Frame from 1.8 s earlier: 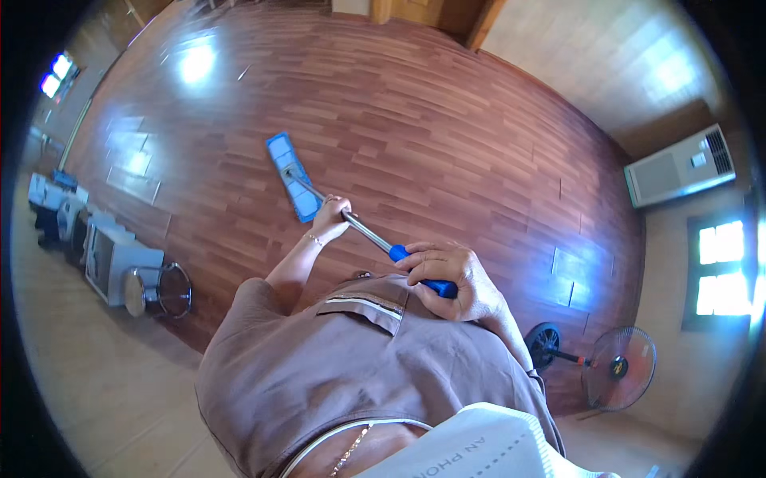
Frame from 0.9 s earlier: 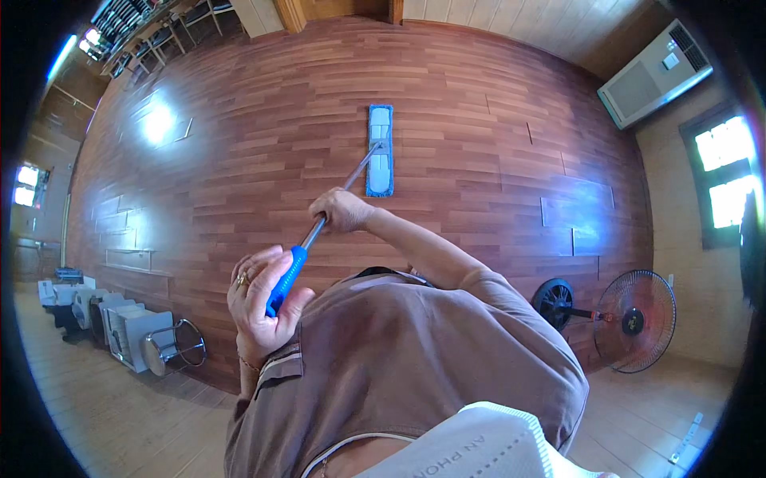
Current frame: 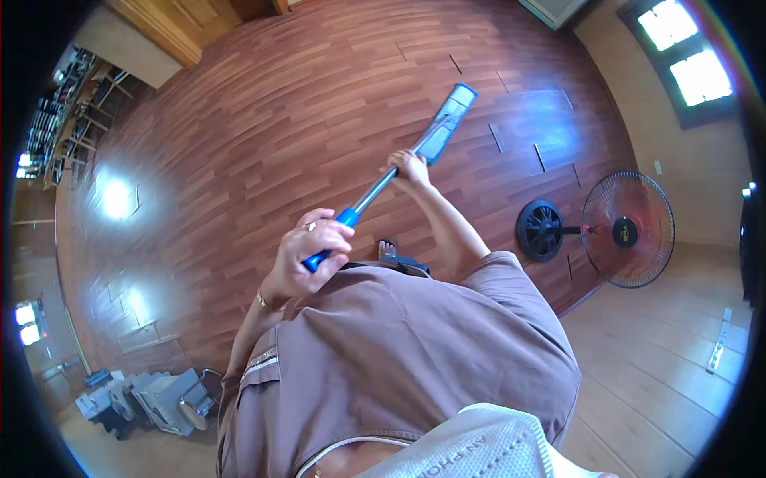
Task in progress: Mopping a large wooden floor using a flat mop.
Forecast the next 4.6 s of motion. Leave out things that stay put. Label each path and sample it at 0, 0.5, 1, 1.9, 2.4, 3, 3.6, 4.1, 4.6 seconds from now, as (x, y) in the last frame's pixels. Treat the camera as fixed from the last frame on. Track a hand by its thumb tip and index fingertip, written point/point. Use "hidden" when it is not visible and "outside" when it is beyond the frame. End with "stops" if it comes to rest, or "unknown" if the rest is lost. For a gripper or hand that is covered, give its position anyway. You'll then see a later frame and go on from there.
blue flat mop with metal handle: (384, 180) (428, 228) (419, 250) (255, 228) (217, 309) (275, 255) (384, 243) (426, 330) (448, 317)
left hand: (345, 258)/(345, 254) (350, 300)/(352, 297) (329, 369)/(320, 356) (257, 341)/(240, 350) (266, 420)/(236, 412) (263, 421)/(254, 415) (268, 391)/(270, 385) (308, 428)/(317, 417) (393, 358)/(399, 357)
right hand: (380, 174)/(392, 172) (418, 210)/(430, 217) (415, 224)/(426, 234) (266, 220)/(274, 210) (234, 303)/(236, 293) (280, 249)/(286, 243) (371, 228)/(376, 228) (416, 298)/(421, 306) (448, 298)/(454, 305)

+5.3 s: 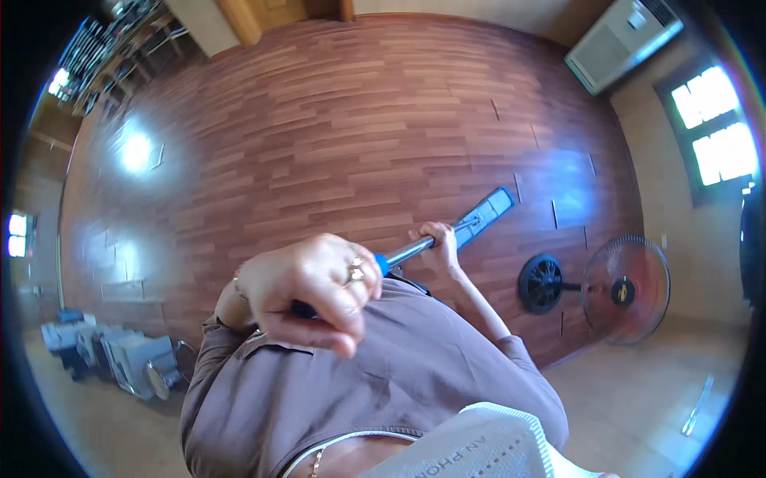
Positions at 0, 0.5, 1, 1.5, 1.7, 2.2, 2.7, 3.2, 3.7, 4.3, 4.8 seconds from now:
blue flat mop with metal handle: (423, 245) (400, 165) (326, 211) (344, 201) (337, 200) (249, 284) (251, 367) (247, 370) (234, 302) (406, 215) (503, 248)
left hand: (353, 353)/(351, 341) (426, 235)/(414, 239) (453, 311)/(444, 271) (369, 199)/(359, 198) (364, 195)/(353, 199) (283, 257)/(277, 265) (270, 340)/(273, 350) (259, 354)/(261, 361) (254, 284)/(251, 295) (417, 218)/(414, 212) (498, 255)/(507, 251)
right hand: (410, 235)/(424, 240) (385, 174)/(392, 163) (345, 224)/(333, 190) (448, 275)/(449, 243) (441, 284)/(437, 240) (293, 324)/(270, 290) (237, 359)/(243, 358) (242, 363)/(245, 361) (251, 319)/(258, 317) (492, 307)/(491, 296) (560, 352)/(559, 344)

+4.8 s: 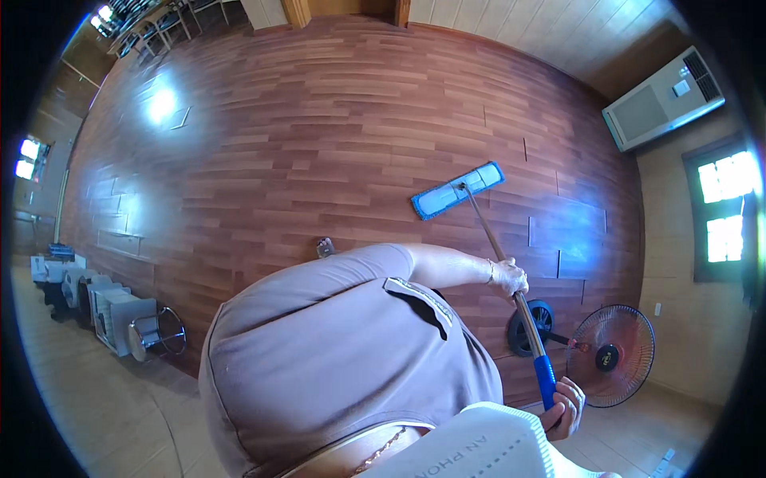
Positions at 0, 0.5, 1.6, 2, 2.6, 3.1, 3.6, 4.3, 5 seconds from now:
blue flat mop with metal handle: (517, 296) (450, 200) (270, 169) (246, 210) (263, 236) (224, 189) (217, 219) (221, 191) (203, 169)
left hand: (506, 299)/(515, 297) (457, 201)/(458, 204) (294, 164)/(285, 171) (267, 206)/(261, 219) (268, 245)/(268, 259) (242, 204)/(238, 215) (234, 212)/(227, 218) (249, 187)/(237, 173) (203, 253)/(185, 234)
right hand: (557, 401)/(555, 394) (465, 263)/(471, 257) (300, 176)/(296, 172) (284, 188)/(281, 181) (312, 166)/(311, 168) (257, 105)/(259, 112) (246, 236)/(249, 234) (217, 246)/(224, 244) (192, 206)/(198, 204)

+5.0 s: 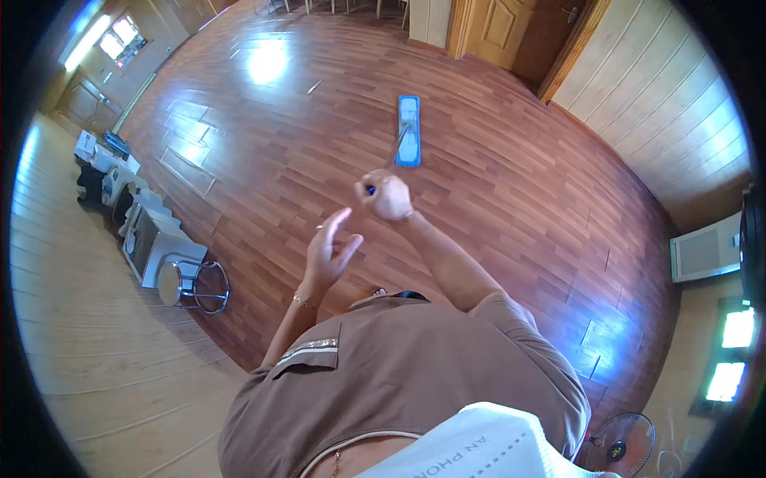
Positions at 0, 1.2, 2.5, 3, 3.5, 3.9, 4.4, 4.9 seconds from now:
blue flat mop with metal handle: (391, 158) (482, 194) (526, 357) (499, 393) (518, 361) (540, 296) (523, 235) (393, 213)
left hand: (360, 241)/(347, 211) (484, 221)/(487, 213) (530, 330)/(539, 328) (512, 375)/(506, 369) (498, 362)/(495, 341) (524, 320)/(509, 297) (535, 280)/(517, 272) (408, 310)/(376, 289)
right hand: (360, 187)/(367, 188) (466, 192)/(465, 197) (510, 348)/(507, 360) (485, 383)/(479, 394) (501, 340)/(495, 354) (517, 286)/(522, 302) (492, 236)/(505, 239) (370, 224)/(367, 212)

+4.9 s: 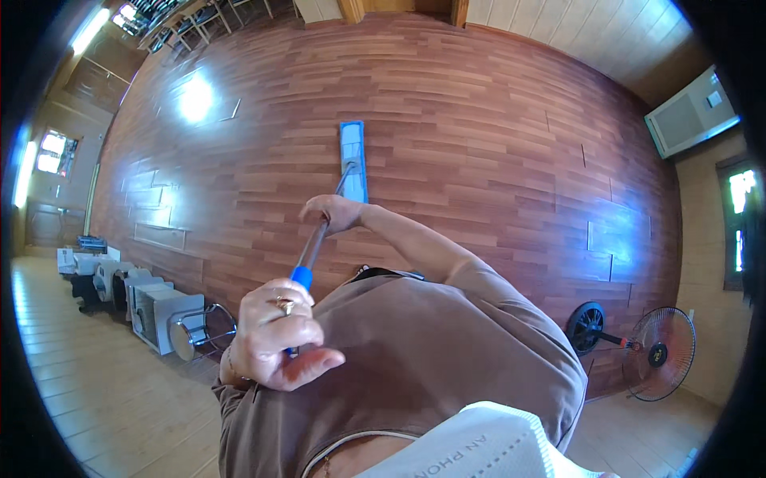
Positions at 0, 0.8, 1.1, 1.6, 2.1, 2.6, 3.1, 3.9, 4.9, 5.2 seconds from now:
blue flat mop with metal handle: (322, 228) (265, 208) (276, 165) outside (342, 37) (331, 42) (377, 82) (412, 130) (198, 176) (201, 173)
left hand: (346, 355)/(309, 348) (102, 279)/(117, 254) (123, 156)/(143, 143) unknown
right hand: (315, 232)/(308, 221) (282, 213)/(298, 219) (302, 177)/(312, 190) (302, 30)/(298, 47) (342, 126)/(350, 128) (343, 92)/(355, 107) (380, 98)/(375, 96) (568, 140)/(589, 108) (195, 131)/(201, 130) (196, 124)/(199, 127)

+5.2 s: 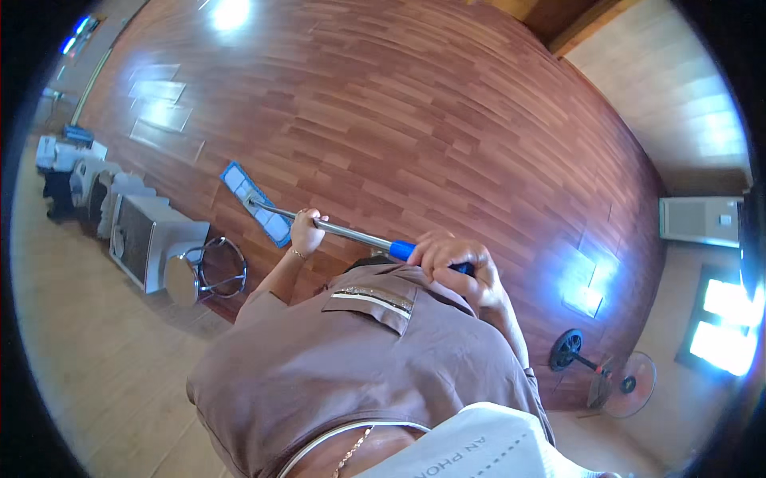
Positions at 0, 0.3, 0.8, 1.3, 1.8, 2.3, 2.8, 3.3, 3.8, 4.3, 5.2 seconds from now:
blue flat mop with metal handle: (326, 226) (408, 213) (561, 282) (570, 305) (536, 180) (437, 119) (377, 160) (365, 196) (386, 132) (471, 102) (514, 142)
left hand: (327, 218)/(316, 224) (402, 208)/(390, 208) (534, 279)/(538, 274) (548, 299)/(550, 301) (522, 178)/(520, 179) (423, 122)/(425, 120) (366, 160)/(355, 168) (351, 195)/(344, 203) (377, 137)/(367, 141) (461, 119)/(455, 111) (469, 64)/(501, 64)
right hand: (438, 278)/(440, 283) (540, 327)/(541, 328) (602, 396)/(597, 397) (598, 403)/(586, 400) (570, 245)/(574, 246) (496, 172)/(500, 166) (484, 183)/(477, 175) (482, 182)/(478, 186) (475, 157)/(473, 162) (497, 139)/(506, 142) (504, 150)/(512, 143)

